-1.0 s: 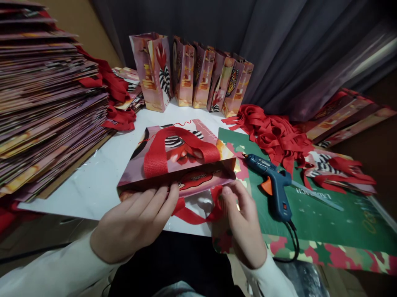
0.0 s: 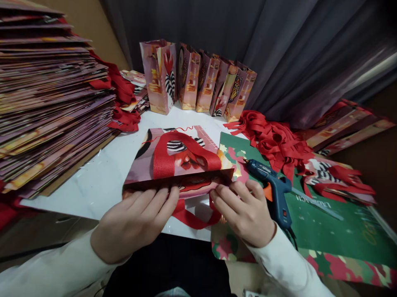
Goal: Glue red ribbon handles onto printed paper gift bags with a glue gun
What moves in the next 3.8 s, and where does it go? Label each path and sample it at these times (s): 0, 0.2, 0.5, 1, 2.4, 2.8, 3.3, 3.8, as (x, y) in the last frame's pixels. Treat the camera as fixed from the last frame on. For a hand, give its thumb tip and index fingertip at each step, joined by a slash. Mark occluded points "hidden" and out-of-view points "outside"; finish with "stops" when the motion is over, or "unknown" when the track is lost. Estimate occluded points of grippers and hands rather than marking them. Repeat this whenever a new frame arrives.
left hand: (160, 202)/(177, 188) (160, 203)/(176, 190) (158, 205)/(175, 190) (157, 207)/(174, 192) (156, 209)/(180, 195) (153, 211)/(181, 196) (150, 210)/(179, 194) (148, 210)/(179, 191)
right hand: (218, 196)/(213, 196) (214, 195)/(211, 197) (212, 192)/(210, 193) (216, 194)/(212, 194) (222, 196)/(218, 203) (253, 192)/(251, 205) (238, 197)/(234, 191) (211, 199)/(208, 194)

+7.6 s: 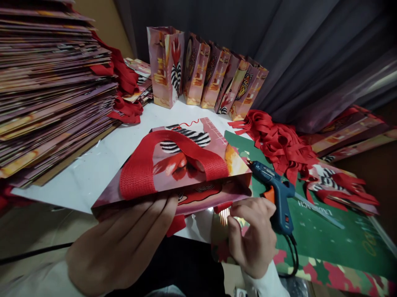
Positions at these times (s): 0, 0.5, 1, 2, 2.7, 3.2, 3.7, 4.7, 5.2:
pink printed gift bag with red ribbon handles: (177, 167) (177, 167) (181, 167) (189, 133) (203, 134) stops
right hand: (233, 213)/(228, 218) (224, 207)/(222, 209) (221, 205)/(215, 203) (207, 162)/(211, 170) (214, 160)/(219, 166) (213, 160)/(219, 167) unknown

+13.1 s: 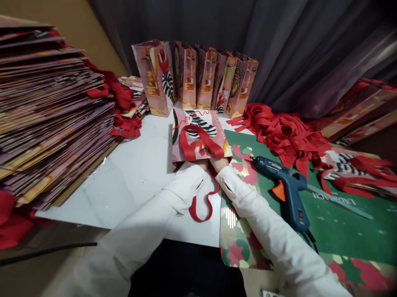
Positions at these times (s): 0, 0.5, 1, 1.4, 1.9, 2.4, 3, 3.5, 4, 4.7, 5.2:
pink printed gift bag with red ribbon handles: (198, 135) (198, 137) (196, 140) (195, 144) (195, 144) (195, 144) (196, 141) (193, 141) (190, 138) (195, 139) (185, 140)

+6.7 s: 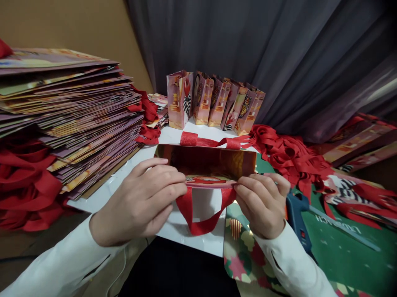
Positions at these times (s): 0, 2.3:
pink printed gift bag with red ribbon handles: (205, 163) (189, 173)
left hand: (170, 195)/(184, 194) (192, 204)/(204, 206)
right hand: (238, 188)/(233, 192) (222, 203)/(214, 206)

